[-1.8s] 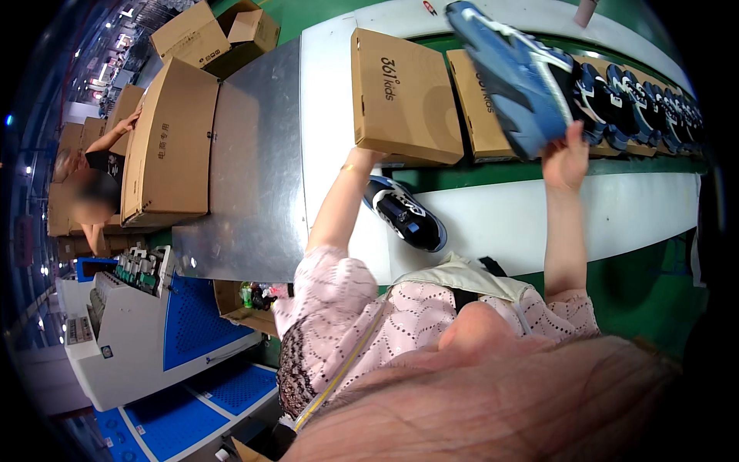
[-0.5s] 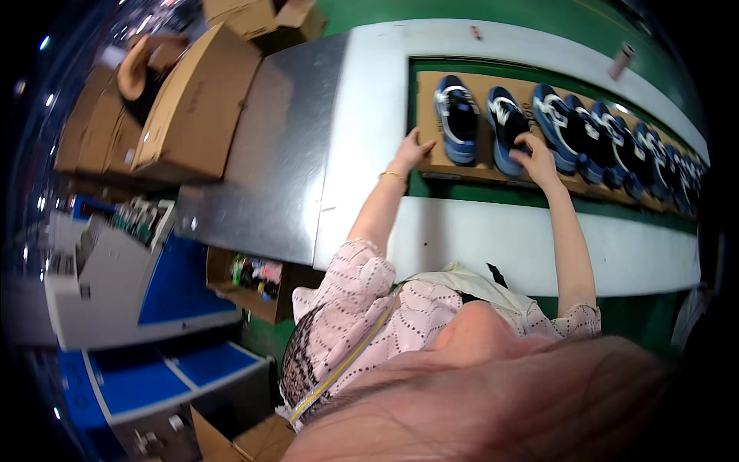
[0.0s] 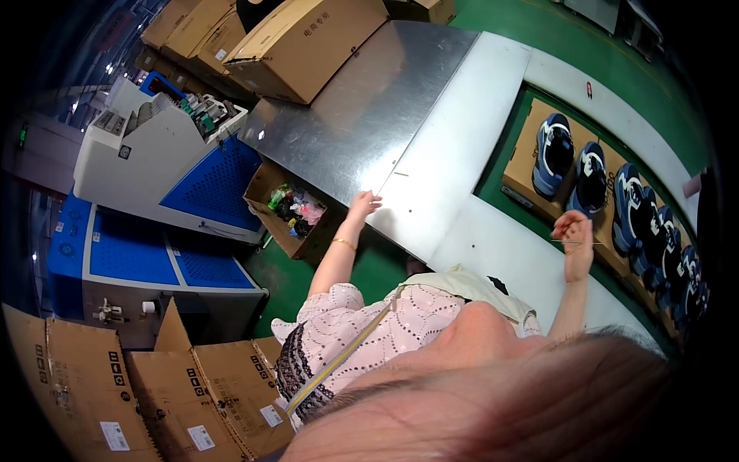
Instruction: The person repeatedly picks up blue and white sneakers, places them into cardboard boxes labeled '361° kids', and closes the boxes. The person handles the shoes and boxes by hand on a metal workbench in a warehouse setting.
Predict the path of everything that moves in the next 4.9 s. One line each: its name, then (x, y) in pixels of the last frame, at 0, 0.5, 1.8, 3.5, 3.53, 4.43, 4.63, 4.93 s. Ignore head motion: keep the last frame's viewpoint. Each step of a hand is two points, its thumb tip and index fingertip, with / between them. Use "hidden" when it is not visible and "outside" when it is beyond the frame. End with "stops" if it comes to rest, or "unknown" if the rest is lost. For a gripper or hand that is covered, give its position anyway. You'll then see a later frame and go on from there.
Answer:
left hand: (372, 190)/(376, 194) (337, 182)/(343, 183) (327, 173)/(330, 175) (330, 173)/(333, 175) (330, 173)/(333, 175) (423, 162)/(412, 141) (442, 175)/(436, 164) (371, 176)/(372, 178)
right hand: (591, 219)/(569, 213) (482, 170)/(469, 181) (453, 156)/(448, 161) (457, 167)/(452, 172) (457, 168)/(452, 173) (483, 190)/(474, 196) (501, 202)/(491, 209) (485, 182)/(477, 190)

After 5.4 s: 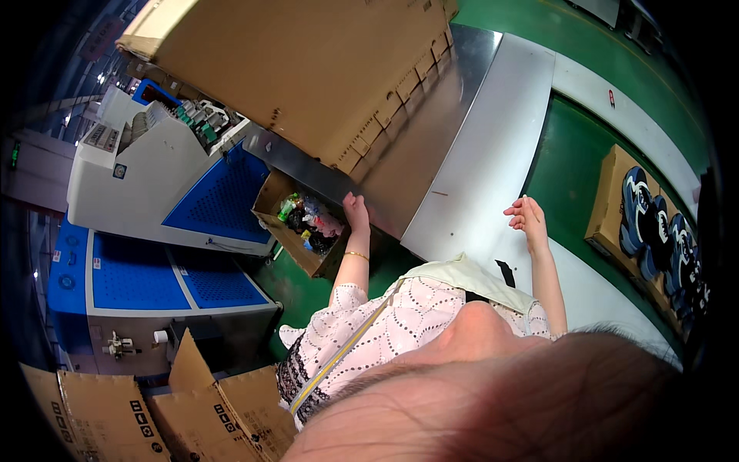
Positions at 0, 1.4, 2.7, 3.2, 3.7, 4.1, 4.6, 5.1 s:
brown 361° kids shoebox: hidden (326, 90) (566, 117) (578, 128) (578, 128) (578, 128) (575, 133) (590, 163)
brown 361° kids shoebox: hidden (306, 125) (550, 189) (552, 206) (527, 198) (510, 169) (495, 171) (440, 177)
left hand: (357, 196)/(350, 193) (291, 133)/(307, 119) (483, 137)/(488, 132) (518, 185)/(510, 168) (495, 197)/(485, 197) (504, 122)/(499, 92) (466, 205)/(455, 200) (433, 146)/(426, 124)
right hand: (526, 196)/(517, 206) (336, 74)/(346, 57) (627, 150)/(611, 132) (588, 169)/(590, 176) (576, 189)/(588, 202) (541, 228)/(548, 226) (536, 139)/(540, 124) (570, 229)/(576, 228)

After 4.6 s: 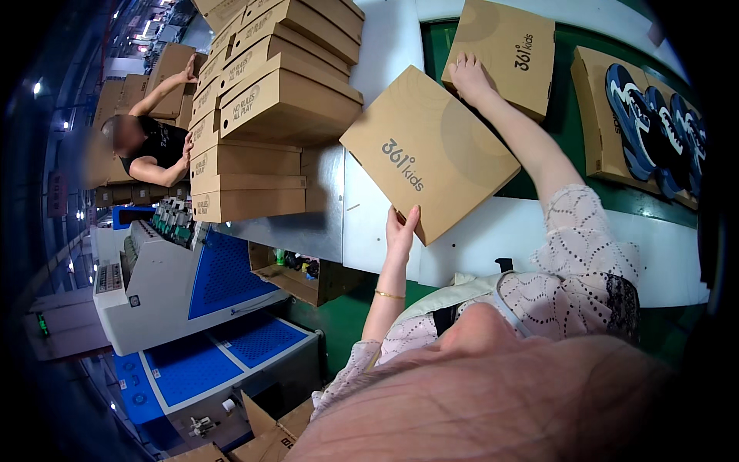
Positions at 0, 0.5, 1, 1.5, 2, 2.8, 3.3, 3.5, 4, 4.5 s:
brown 361° kids shoebox: (502, 55) (532, 88) (533, 89) (508, 101) (532, 101) (555, 113) (555, 106) (555, 107) (627, 115) (641, 117)
brown 361° kids shoebox: (428, 154) (364, 204) (348, 198) (348, 198) (348, 198) (387, 155) (453, 105) (452, 106) (497, 119) (511, 110)
left hand: (414, 206)/(405, 202) (347, 169)/(330, 151) (493, 33)/(474, 19) (487, 138)/(474, 129) (496, 125)/(470, 113) (384, 206)/(352, 211) (451, 150)/(428, 137) (430, 153)/(427, 148) (558, 180)/(563, 156) (543, 179)/(547, 165)
right hand: (465, 84)/(460, 67) (541, 180)/(548, 176) (527, 159)/(538, 170) (568, 103)/(586, 97) (551, 139)/(572, 137) (522, 174)/(537, 163) (544, 145)/(529, 161) (558, 146)/(538, 161) (658, 172)/(643, 146) (633, 120)/(637, 125)

